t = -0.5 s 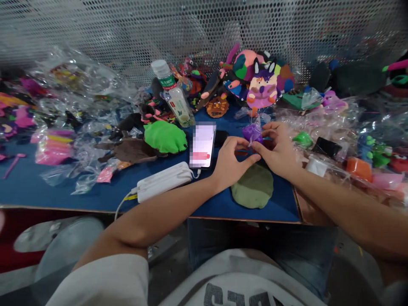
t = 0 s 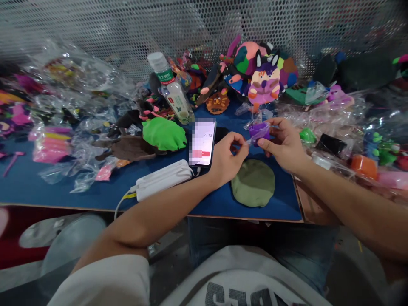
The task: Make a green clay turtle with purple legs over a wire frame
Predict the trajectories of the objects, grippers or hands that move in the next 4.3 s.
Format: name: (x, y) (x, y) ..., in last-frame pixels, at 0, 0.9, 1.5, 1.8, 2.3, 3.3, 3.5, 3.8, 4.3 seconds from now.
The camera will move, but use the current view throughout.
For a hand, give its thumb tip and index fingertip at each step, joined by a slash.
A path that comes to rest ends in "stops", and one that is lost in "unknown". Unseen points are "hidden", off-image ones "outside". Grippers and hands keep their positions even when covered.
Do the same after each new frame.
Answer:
lump of purple clay: (259, 132) (286, 127) (251, 139) (250, 141) (256, 137) (258, 143) (263, 134) (253, 138) (257, 145)
left hand: (246, 144)/(244, 146) (243, 137)/(239, 123) (255, 143)/(252, 139) (254, 144)/(252, 142) (252, 141)/(247, 136) (261, 149)/(254, 149) (253, 140)/(248, 141) (249, 140)/(253, 132) (261, 150)/(258, 147)
right hand: (257, 140)/(265, 126) (292, 116)/(285, 119) (253, 151)/(252, 137) unknown

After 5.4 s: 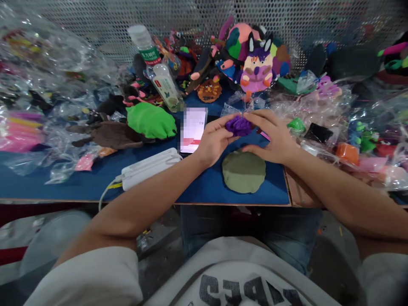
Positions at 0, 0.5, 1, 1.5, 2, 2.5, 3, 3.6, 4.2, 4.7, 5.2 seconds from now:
lump of purple clay: (239, 126) (247, 128) (244, 122) (250, 130) (238, 117) (242, 129) (241, 113) (241, 132) (243, 131) (254, 121) (242, 133)
left hand: (238, 133)/(245, 119) (246, 130)/(246, 134) (239, 123)/(247, 119) (248, 131)/(245, 136) (242, 129)/(251, 118) (247, 126)/(246, 136) (242, 132)/(239, 117) (247, 131)/(246, 140) (246, 136)/(249, 119) (244, 125)/(247, 127) (250, 141)/(251, 116)
right hand: (244, 150)/(243, 116) (262, 123)/(253, 116) (246, 139)/(250, 133) (248, 138)/(249, 122) (246, 138)/(243, 107) (252, 134)/(247, 129) (262, 121)/(266, 114) (254, 133)/(240, 123) (248, 140)/(244, 123) (269, 112)/(268, 107) (245, 141)/(240, 116)

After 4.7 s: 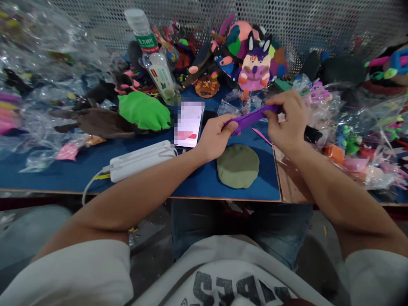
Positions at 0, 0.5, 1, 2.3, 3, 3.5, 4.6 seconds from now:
lump of purple clay: (251, 118) (238, 130) (241, 116) (216, 129) (288, 125) (222, 126) (266, 123)
left hand: (240, 122)/(243, 124) (246, 137)/(247, 113) (238, 124)/(238, 121) (189, 106)/(227, 130) (212, 105)/(258, 134) (207, 95)/(233, 110) (216, 97)/(256, 118)
right hand: (265, 111)/(264, 106) (240, 138)/(237, 113) (262, 115)/(263, 100) (221, 166)/(216, 121) (295, 110)/(267, 114) (232, 170)/(218, 134) (260, 162)/(241, 111)

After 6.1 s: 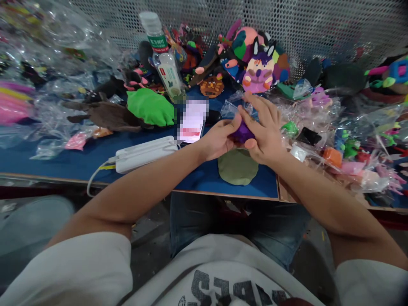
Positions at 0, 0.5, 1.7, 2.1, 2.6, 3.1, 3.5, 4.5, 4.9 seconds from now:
lump of purple clay: (242, 132) (240, 127) (244, 129) (241, 126) (259, 111) (246, 130) (245, 120) (251, 119) (250, 120)
left hand: (243, 110)/(249, 127) (243, 137)/(246, 131) (239, 121)/(239, 144) (226, 108)/(251, 114) (241, 112)/(240, 124) (245, 129)/(244, 134) (237, 112)/(244, 103) (248, 123)/(246, 124) (244, 118)/(249, 121)
right hand: (249, 149)/(236, 107) (243, 130)/(237, 115) (248, 127)/(248, 119) (244, 142)/(255, 102) (274, 104)/(275, 95) (254, 124)/(249, 120) (245, 138)/(256, 93) (261, 117)/(257, 108) (247, 128)/(255, 101)

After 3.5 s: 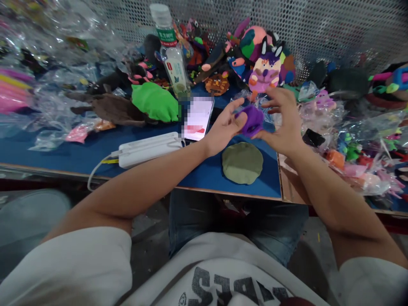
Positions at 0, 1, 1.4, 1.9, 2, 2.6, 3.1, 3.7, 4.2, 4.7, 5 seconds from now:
lump of purple clay: (252, 120) (258, 119) (257, 120) (247, 125) (241, 119) (220, 123) (243, 128) (245, 134) (241, 134) (238, 131) (239, 142)
left hand: (246, 112)/(251, 103) (254, 123)/(252, 124) (253, 118)/(255, 121) (242, 109)/(239, 126) unknown
right hand: (251, 137)/(265, 93) (267, 117)/(263, 109) (253, 128)/(263, 102) (253, 125)/(255, 117) (254, 130)/(250, 119) (260, 133)/(252, 133) (250, 134)/(248, 114) (245, 146)/(251, 116) (249, 140)/(242, 135) (251, 139)/(241, 132) (244, 152)/(238, 138)

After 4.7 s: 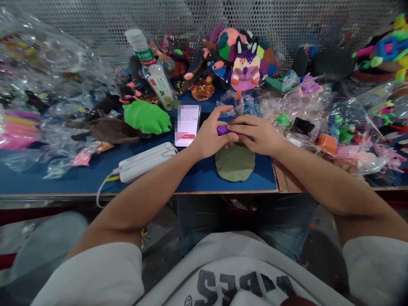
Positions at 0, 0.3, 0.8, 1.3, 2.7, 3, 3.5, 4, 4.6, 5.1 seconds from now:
lump of purple clay: (224, 131) (226, 141) (219, 146) (214, 150) (210, 147) (209, 148) (209, 150) (210, 149) (207, 147) (206, 143)
tiny bit of purple clay: hidden hidden hidden hidden hidden (244, 115) (234, 131) (233, 137) (233, 135) (230, 143)
left hand: (241, 139)/(233, 109) (236, 134)/(240, 119) (237, 145)/(233, 151) (233, 152)/(228, 158) (229, 145)/(221, 149) (218, 136)/(217, 135) (216, 142)/(217, 140) (216, 142)/(217, 141) (215, 139)/(216, 139) (213, 130)/(216, 139)
right hand: (238, 136)/(227, 131) (232, 149)/(224, 137) (231, 156)/(225, 134) (225, 153)/(223, 154) (229, 144)/(224, 140) (249, 116)/(239, 110) (236, 131)/(232, 129) (232, 137)/(232, 137) (235, 138)/(230, 135) (238, 142)/(230, 135)

